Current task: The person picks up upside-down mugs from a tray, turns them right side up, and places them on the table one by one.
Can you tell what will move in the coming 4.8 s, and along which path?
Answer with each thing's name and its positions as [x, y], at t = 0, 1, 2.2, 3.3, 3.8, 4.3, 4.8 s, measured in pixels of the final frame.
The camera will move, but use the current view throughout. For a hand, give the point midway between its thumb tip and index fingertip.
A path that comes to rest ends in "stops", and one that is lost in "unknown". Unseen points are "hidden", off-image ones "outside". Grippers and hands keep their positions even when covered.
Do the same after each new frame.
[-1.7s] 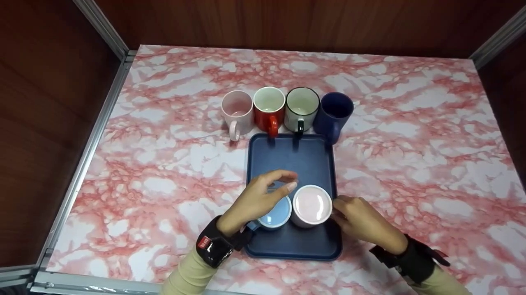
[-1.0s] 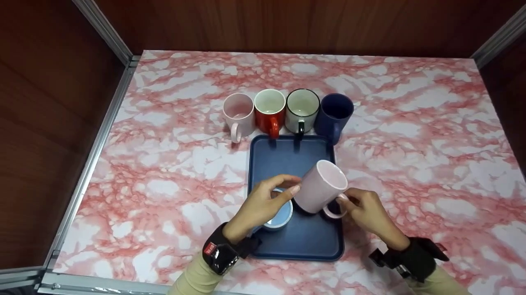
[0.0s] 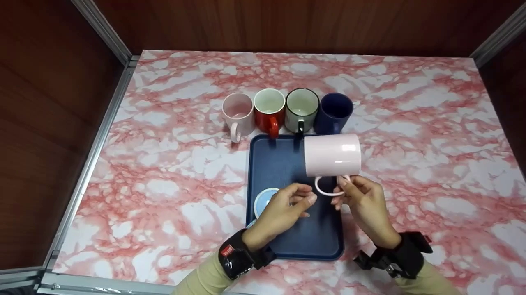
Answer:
light pink mug: [332, 156] [327, 151] [344, 158] [361, 144] [362, 140] [362, 136] [365, 128]
left hand: [319, 191] [319, 172] [343, 175] [361, 158] [362, 155] [362, 151] [366, 144]
right hand: [341, 180] [335, 176] [382, 167] [395, 164] [393, 166] stops

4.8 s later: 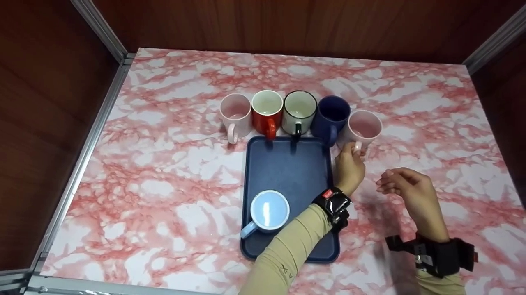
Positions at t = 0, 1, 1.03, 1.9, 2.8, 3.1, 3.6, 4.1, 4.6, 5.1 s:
light pink mug: [362, 131] [364, 120] stops
left hand: [363, 147] [367, 138] [367, 138] [394, 162] [306, 200] [283, 206] [262, 214] [259, 220] [260, 226] [265, 223]
right hand: [388, 172] [390, 172] [390, 172] [385, 172] [378, 174] [377, 175] [372, 175] [358, 179] [340, 188] [328, 197]

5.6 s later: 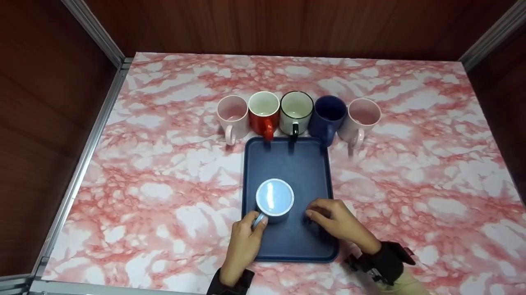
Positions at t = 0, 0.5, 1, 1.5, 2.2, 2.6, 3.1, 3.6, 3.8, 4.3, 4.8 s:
light blue mug: [275, 200] [273, 192] [281, 190] [286, 187] [298, 185] [304, 186] [313, 182] [351, 175] [361, 173] [390, 163] [391, 147]
left hand: [270, 217] [270, 208] [277, 207] [284, 207] [292, 211] [297, 212] [297, 205] [278, 196] [273, 194] [270, 194] [257, 191]
right hand: [311, 211] [296, 223] [287, 218] [289, 213] [309, 210] [316, 210] [331, 203] [369, 196] [379, 194] [403, 180] [407, 164]

